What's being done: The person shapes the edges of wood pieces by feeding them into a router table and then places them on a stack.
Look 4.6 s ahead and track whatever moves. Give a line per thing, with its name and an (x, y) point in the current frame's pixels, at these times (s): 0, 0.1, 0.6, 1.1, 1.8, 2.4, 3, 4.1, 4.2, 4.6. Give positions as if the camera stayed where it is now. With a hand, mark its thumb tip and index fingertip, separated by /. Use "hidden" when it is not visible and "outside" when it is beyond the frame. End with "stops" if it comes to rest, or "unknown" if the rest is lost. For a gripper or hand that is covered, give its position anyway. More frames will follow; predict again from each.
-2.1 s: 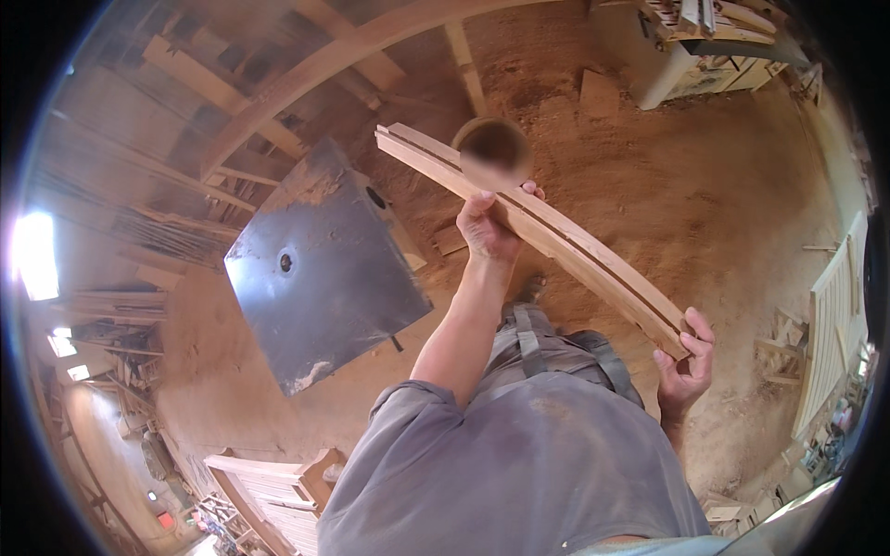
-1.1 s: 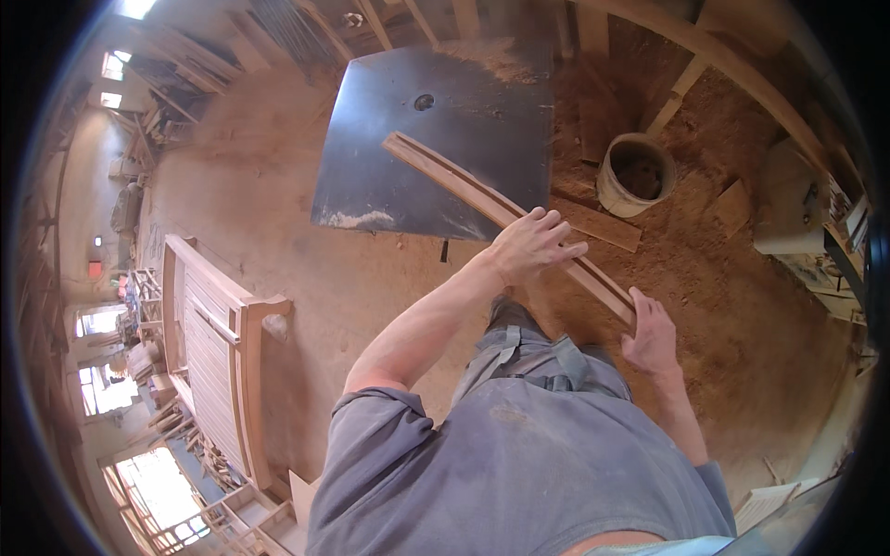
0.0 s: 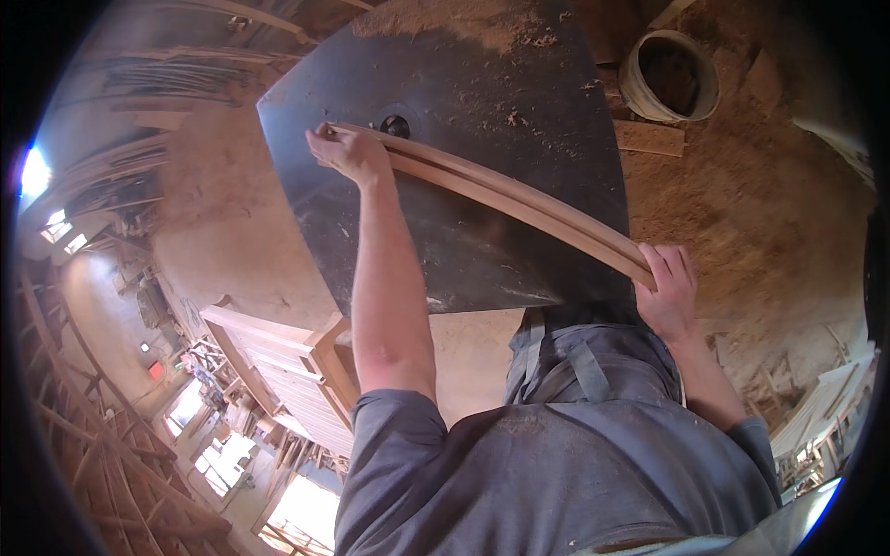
long grooved wooden rail: (494, 190) (505, 202) (527, 220) (452, 181) (326, 182) (336, 208) (464, 229) (851, 175) hidden hidden
left hand: (337, 132)/(310, 132) (352, 136)/(325, 134) (381, 152)/(344, 149) (304, 135)/(276, 137) (235, 199)/(220, 213) (263, 226)/(267, 218) (389, 271)/(410, 253) unknown
right hand: (647, 276)/(645, 247) (657, 291)/(656, 263) (673, 309)/(676, 283) (599, 242)/(597, 207) (392, 175)/(363, 148) (398, 237)/(372, 214) (569, 393)/(586, 384) (759, 355)/(766, 349) (749, 359)/(756, 354) (720, 359)/(717, 356)

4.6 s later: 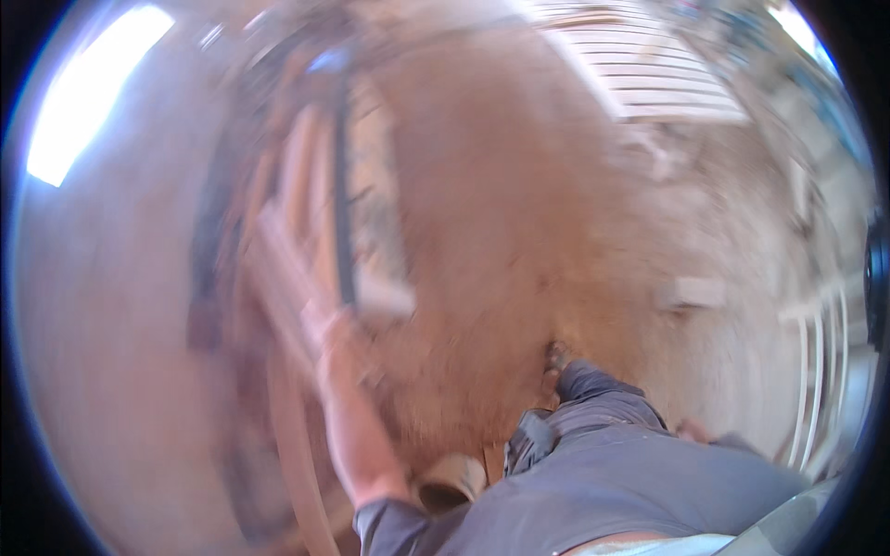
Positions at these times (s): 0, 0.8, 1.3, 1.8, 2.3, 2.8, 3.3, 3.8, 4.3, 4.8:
long grooved wooden rail: (299, 292) (296, 173) stops
pair of long wooden rails: (581, 19) (581, 19) (581, 19) (581, 19) (577, 12) (577, 11) (581, 15) (565, 12) (530, 16) (457, 61)
short grooved wooden piece: hidden (588, 17) (588, 17) (588, 17) (588, 17) (588, 17) (588, 17) (590, 22) (594, 26) (599, 64)
left hand: (339, 312)/(315, 300) (358, 198)/(343, 181) (452, 91)/(446, 78) (516, 51)/(510, 43) (554, 47)/(551, 36) (572, 15)/(574, 29) (563, 27)/(565, 37) (583, 31)/(586, 28) (596, 39)/(595, 47) (597, 62)/(597, 74)
right hand: (650, 416)/(650, 408) (590, 357)/(593, 360) (581, 137)/(582, 140) (587, 144)/(591, 147) (565, 58)/(572, 64) (586, 24)/(579, 33) (569, 19)/(589, 28) (523, 9)/(545, 27) (487, 34)/(502, 54) (458, 68)/(459, 84)

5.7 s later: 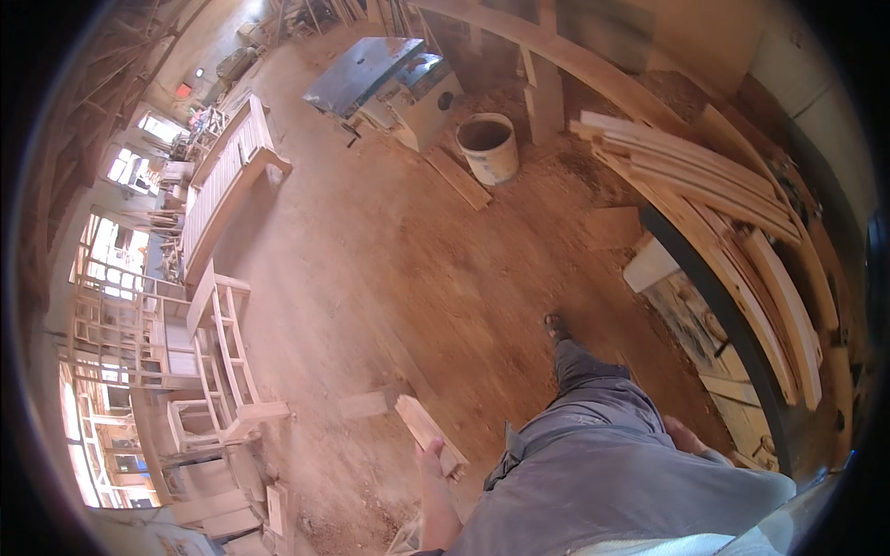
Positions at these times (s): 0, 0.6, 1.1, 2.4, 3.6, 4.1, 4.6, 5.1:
pair of long wooden rails: (559, 288) (461, 125) (393, 101) (403, 50) stops
short grooved wooden piece: (431, 435) (348, 346) (301, 285) (327, 81) (348, 63) (357, 55) (359, 59) (359, 65)
left hand: (437, 442)/(430, 430) (434, 394)/(429, 394) (312, 287)/(303, 291) (337, 90)/(339, 98) (346, 66)/(346, 67) (363, 51)/(366, 50) (365, 59)/(369, 53) (365, 64)/(367, 58)
right hand: (648, 426)/(649, 419) (485, 155)/(485, 153) (397, 124)/(412, 109) (333, 98)/(347, 89) (357, 84)/(364, 72) (359, 75)/(365, 62) (357, 83)/(365, 70) (355, 89)/(364, 76)

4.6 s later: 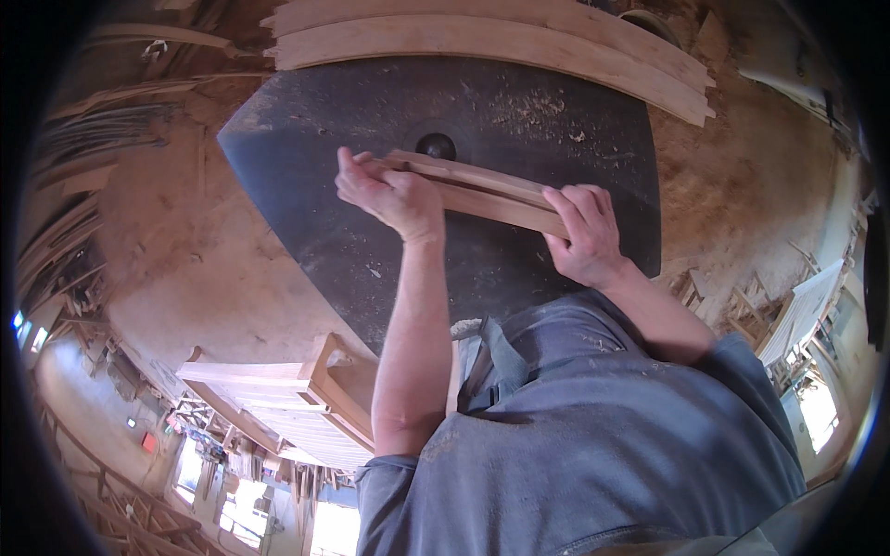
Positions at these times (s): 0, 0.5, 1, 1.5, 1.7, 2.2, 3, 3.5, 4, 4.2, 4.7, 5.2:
short grooved wooden piece: (476, 195) (508, 205) (462, 188) (403, 181) (378, 184) (316, 222) (441, 254) (448, 213) (441, 189) (468, 196) (510, 216) (473, 200)
left hand: (375, 171)/(348, 148) (410, 177)/(371, 163) (351, 169)/(314, 172) (298, 179)/(262, 187) (277, 186)/(247, 196) (233, 242)/(239, 233) (532, 327)/(536, 335) (346, 191)/(329, 182) (333, 169)/(309, 157) (363, 170)/(337, 159) (420, 184)/(392, 170) (377, 175)/(342, 166)
right hand: (556, 230)/(548, 190) (588, 244)/(583, 206) (552, 221)/(538, 179) (490, 202)/(471, 163) (457, 199)/(438, 162) (374, 228)/(346, 210) (508, 276)/(487, 226) (527, 243)/(519, 205) (518, 227)/(511, 185) (543, 235)/(540, 195) (577, 255)/(580, 219) (538, 240)/(547, 201)

